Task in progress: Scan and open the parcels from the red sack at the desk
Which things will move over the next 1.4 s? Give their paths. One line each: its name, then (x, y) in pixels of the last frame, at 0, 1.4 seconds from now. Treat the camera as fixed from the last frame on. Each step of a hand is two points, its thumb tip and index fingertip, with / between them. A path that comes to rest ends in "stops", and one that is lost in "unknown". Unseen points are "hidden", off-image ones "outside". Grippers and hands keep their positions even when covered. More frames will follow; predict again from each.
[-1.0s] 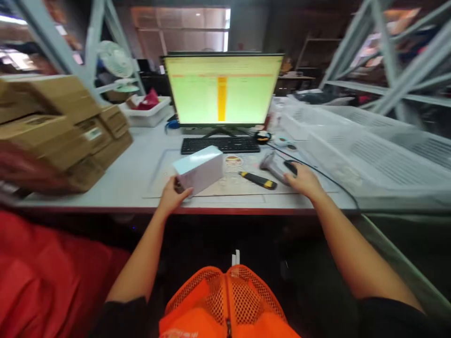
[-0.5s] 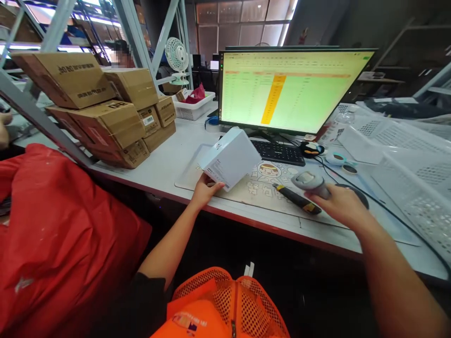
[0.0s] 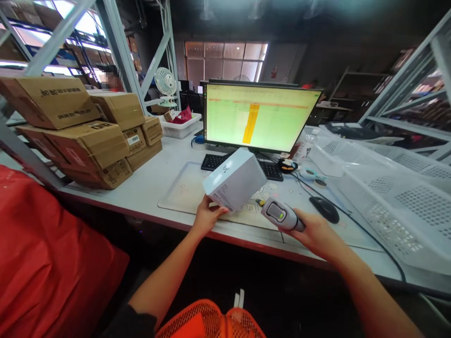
white product box: (235, 179) (215, 189)
gray barcode scanner: (282, 216) (300, 197)
left hand: (228, 205)/(218, 195) (203, 204)/(193, 187)
right hand: (283, 223)/(285, 218) (231, 194)/(228, 167)

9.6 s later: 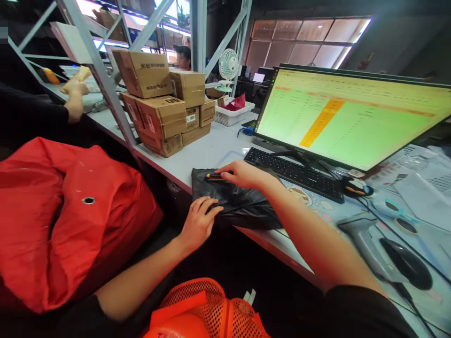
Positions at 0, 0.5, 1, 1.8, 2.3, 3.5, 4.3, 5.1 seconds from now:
black and yellow utility knife: (217, 177) (347, 232) (325, 232) stops
black plastic mailer bag: (238, 200) (241, 199) (241, 203) (238, 207) (238, 210) (234, 211) (232, 206) (244, 201)
flat tan product box: hidden hidden (219, 179) (219, 179) (219, 179) (219, 179) (219, 179) (203, 199)
left hand: (212, 216)/(223, 209) (219, 196)/(222, 191) (239, 193)/(236, 191) (238, 203)/(230, 199) (251, 203)/(245, 199) (228, 232)/(221, 227) (199, 231)/(192, 231) (195, 187)/(202, 195)
right hand: (225, 174)/(216, 174) (347, 232)/(338, 226) (292, 190)/(290, 179) (230, 183)/(227, 171) (230, 181)/(228, 172) (215, 176)/(217, 168) (218, 175)/(219, 168) (217, 174)/(220, 179)

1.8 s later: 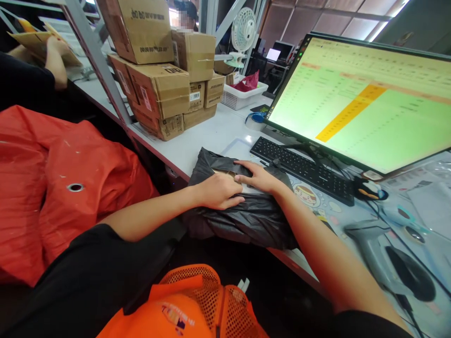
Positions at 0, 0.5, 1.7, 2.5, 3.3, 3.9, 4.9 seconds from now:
black plastic mailer bag: (242, 205) (241, 207) (236, 208) (235, 202) (248, 198) (275, 198) (258, 203)
flat tan product box: (224, 174) (224, 174) (224, 174) (224, 174) (206, 196) (185, 191) (189, 148)
left hand: (242, 201)/(234, 196) (257, 203)/(250, 197) (228, 231)/(221, 224) (197, 227)/(189, 225) (196, 179)/(203, 188) (152, 202)/(171, 186) (255, 182)/(256, 176)
right hand: (235, 177)/(232, 163) (234, 174)/(233, 163) (219, 167)/(221, 158) (222, 167)/(223, 158) (221, 166)/(224, 170) (256, 154)/(257, 160) (272, 168)/(269, 171)

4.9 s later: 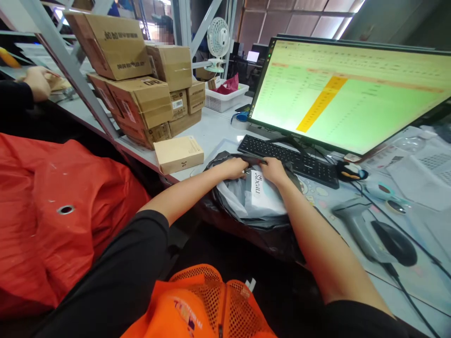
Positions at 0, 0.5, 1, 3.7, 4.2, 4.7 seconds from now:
black plastic mailer bag: (250, 197) (244, 200) (245, 198) (342, 298) hidden hidden
small white-capped bottle: hidden (228, 133) hidden (217, 144) stops
white box with blue swirl and black lettering: (262, 192) (262, 192) (262, 192) (262, 192) (262, 192) (253, 179)
left hand: (244, 177)/(245, 172) (230, 129)/(230, 124) (242, 136)/(237, 133) (336, 244)/(319, 225) (313, 238)/(325, 213) (244, 201)/(245, 177)

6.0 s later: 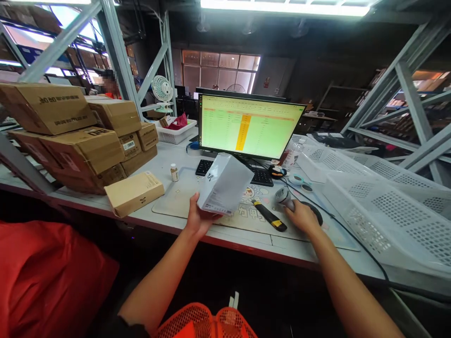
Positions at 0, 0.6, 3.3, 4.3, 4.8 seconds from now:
gray barcode scanner: (286, 199) (275, 221) (284, 211) (291, 209) (291, 209)
flat tan product box: (134, 193) (134, 193) (220, 203) hidden hidden
white box with blue swirl and black lettering: (225, 184) (237, 180) hidden hidden hidden
left hand: (200, 188)/(215, 188) (213, 186)/(227, 188) (207, 216)/(196, 187) (173, 158)/(162, 150) (184, 172)/(180, 170)
right hand: (285, 204)/(289, 204) (275, 230)/(272, 223) (283, 220)/(283, 212) unknown

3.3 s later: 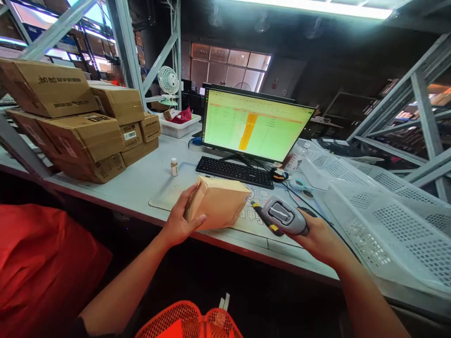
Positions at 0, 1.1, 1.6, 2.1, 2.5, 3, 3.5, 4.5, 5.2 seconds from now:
gray barcode scanner: (284, 217) (291, 215) (291, 215) (287, 199) (281, 202) (274, 201) (274, 200) (278, 212) (278, 212)
small white-capped bottle: (174, 167) (174, 167) (177, 166) (223, 176) (232, 189) (236, 201) (229, 195) (224, 186) (224, 186)
left hand: (204, 215)/(196, 185) (174, 154)/(164, 145) (184, 168)/(180, 166) (224, 177)/(224, 170) (227, 197)/(231, 194) (237, 207)/(231, 214) (229, 203)/(230, 204) (227, 193)/(225, 190) (227, 193)/(225, 191)

